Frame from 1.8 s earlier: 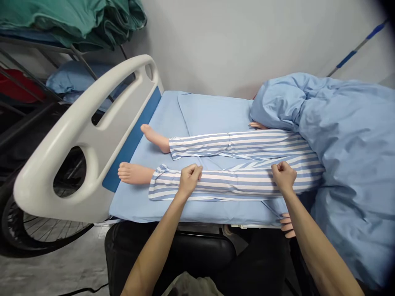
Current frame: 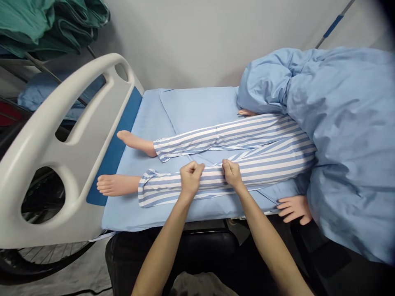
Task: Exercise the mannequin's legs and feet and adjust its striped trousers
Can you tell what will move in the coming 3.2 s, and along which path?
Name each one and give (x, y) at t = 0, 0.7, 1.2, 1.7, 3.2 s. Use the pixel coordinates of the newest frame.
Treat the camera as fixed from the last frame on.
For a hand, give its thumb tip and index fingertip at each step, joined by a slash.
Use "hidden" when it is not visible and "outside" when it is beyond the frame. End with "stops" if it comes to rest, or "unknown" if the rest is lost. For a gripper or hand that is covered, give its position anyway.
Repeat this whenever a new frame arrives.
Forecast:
mannequin leg in striped trousers: (211, 136) (211, 136) (211, 136) (211, 136) (221, 137)
left hand: (204, 163)/(195, 174) (234, 160)/(225, 169) (233, 162)/(226, 170) (210, 173)/(206, 184) unknown
right hand: (225, 158)/(226, 171) (261, 149)/(260, 162) (278, 144)/(281, 155) (275, 147)/(278, 156) (157, 154)/(159, 145)

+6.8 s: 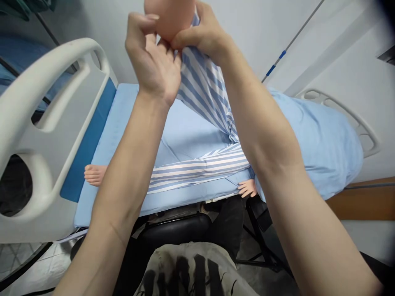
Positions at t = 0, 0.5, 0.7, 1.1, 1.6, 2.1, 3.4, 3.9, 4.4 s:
mannequin leg in striped trousers: (207, 95) (189, 125) (176, 135) (173, 137) (199, 120) (223, 85) (186, 133) (196, 152) (196, 152)
right hand: (181, 32)/(172, 18) (139, 119)/(134, 102) (137, 146)/(135, 131) (137, 158)/(138, 147) (136, 115)/(135, 97) outside/(210, 25) (136, 152)/(133, 139) (191, 208)/(186, 196) (218, 220)/(214, 215)

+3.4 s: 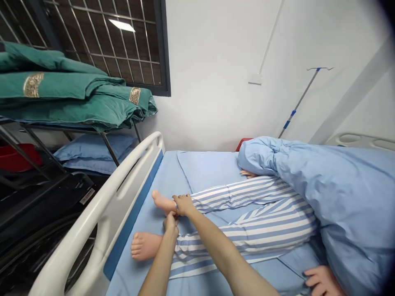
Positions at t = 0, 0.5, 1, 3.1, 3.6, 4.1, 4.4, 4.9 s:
mannequin leg in striped trousers: (227, 196) (245, 221) stops
mannequin leg in striped trousers: (238, 239) (238, 239) (238, 239) (248, 246) (284, 219) (280, 209) (254, 244) (243, 248)
left hand: (176, 212)/(175, 213) (188, 232)/(189, 231) (192, 245)/(193, 246) (144, 275)/(144, 267) (169, 213)/(165, 181) (183, 234)/(178, 194) (146, 285)/(148, 265) (153, 286)/(153, 277)
right hand: (174, 211)/(173, 197) outside/(228, 285) outside (163, 259)/(170, 240) unknown

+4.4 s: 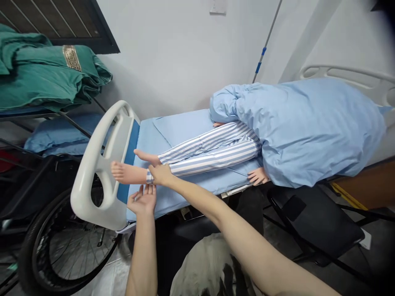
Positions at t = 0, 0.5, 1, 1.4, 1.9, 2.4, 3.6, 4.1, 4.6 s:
mannequin leg in striped trousers: (207, 163) (209, 172) (209, 170) (210, 155) (202, 110) (205, 148) (210, 169) (207, 160) (200, 129)
left hand: (139, 192)/(140, 187) (151, 199)/(151, 197) (151, 199)/(152, 195) (133, 184)/(139, 172) (132, 90)/(152, 67) (119, 173)/(132, 157) (148, 199)/(153, 193) (141, 188)/(144, 183) unknown
right hand: (148, 180)/(151, 171) (161, 188)/(160, 183) (158, 190)/(159, 183) (148, 169)/(147, 157) (177, 70)/(172, 58) (147, 154)/(146, 139) (161, 188)/(159, 181) (151, 176)/(148, 164) (161, 103)/(154, 89)

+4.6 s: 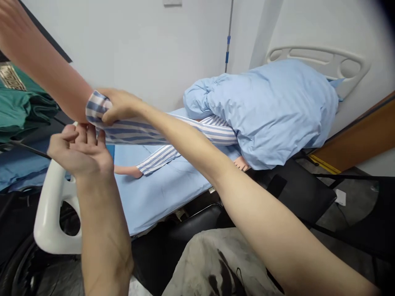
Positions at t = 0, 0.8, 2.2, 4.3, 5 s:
mannequin leg in striped trousers: (173, 153) (173, 153) (173, 153) (178, 145) (174, 148)
mannequin leg in striped trousers: (173, 132) (184, 162) (191, 169) (186, 167) (186, 167)
right hand: (108, 117)/(98, 102) (126, 192)/(124, 181) (145, 201)/(142, 194) (185, 144)/(186, 145) (186, 147)/(177, 140)

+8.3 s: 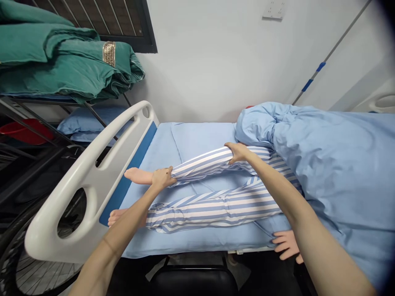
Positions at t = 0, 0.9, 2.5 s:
mannequin leg in striped trousers: (217, 160) (240, 135) (212, 166)
right hand: (229, 164)/(223, 146) (252, 139)/(247, 121) (220, 170)/(216, 157)

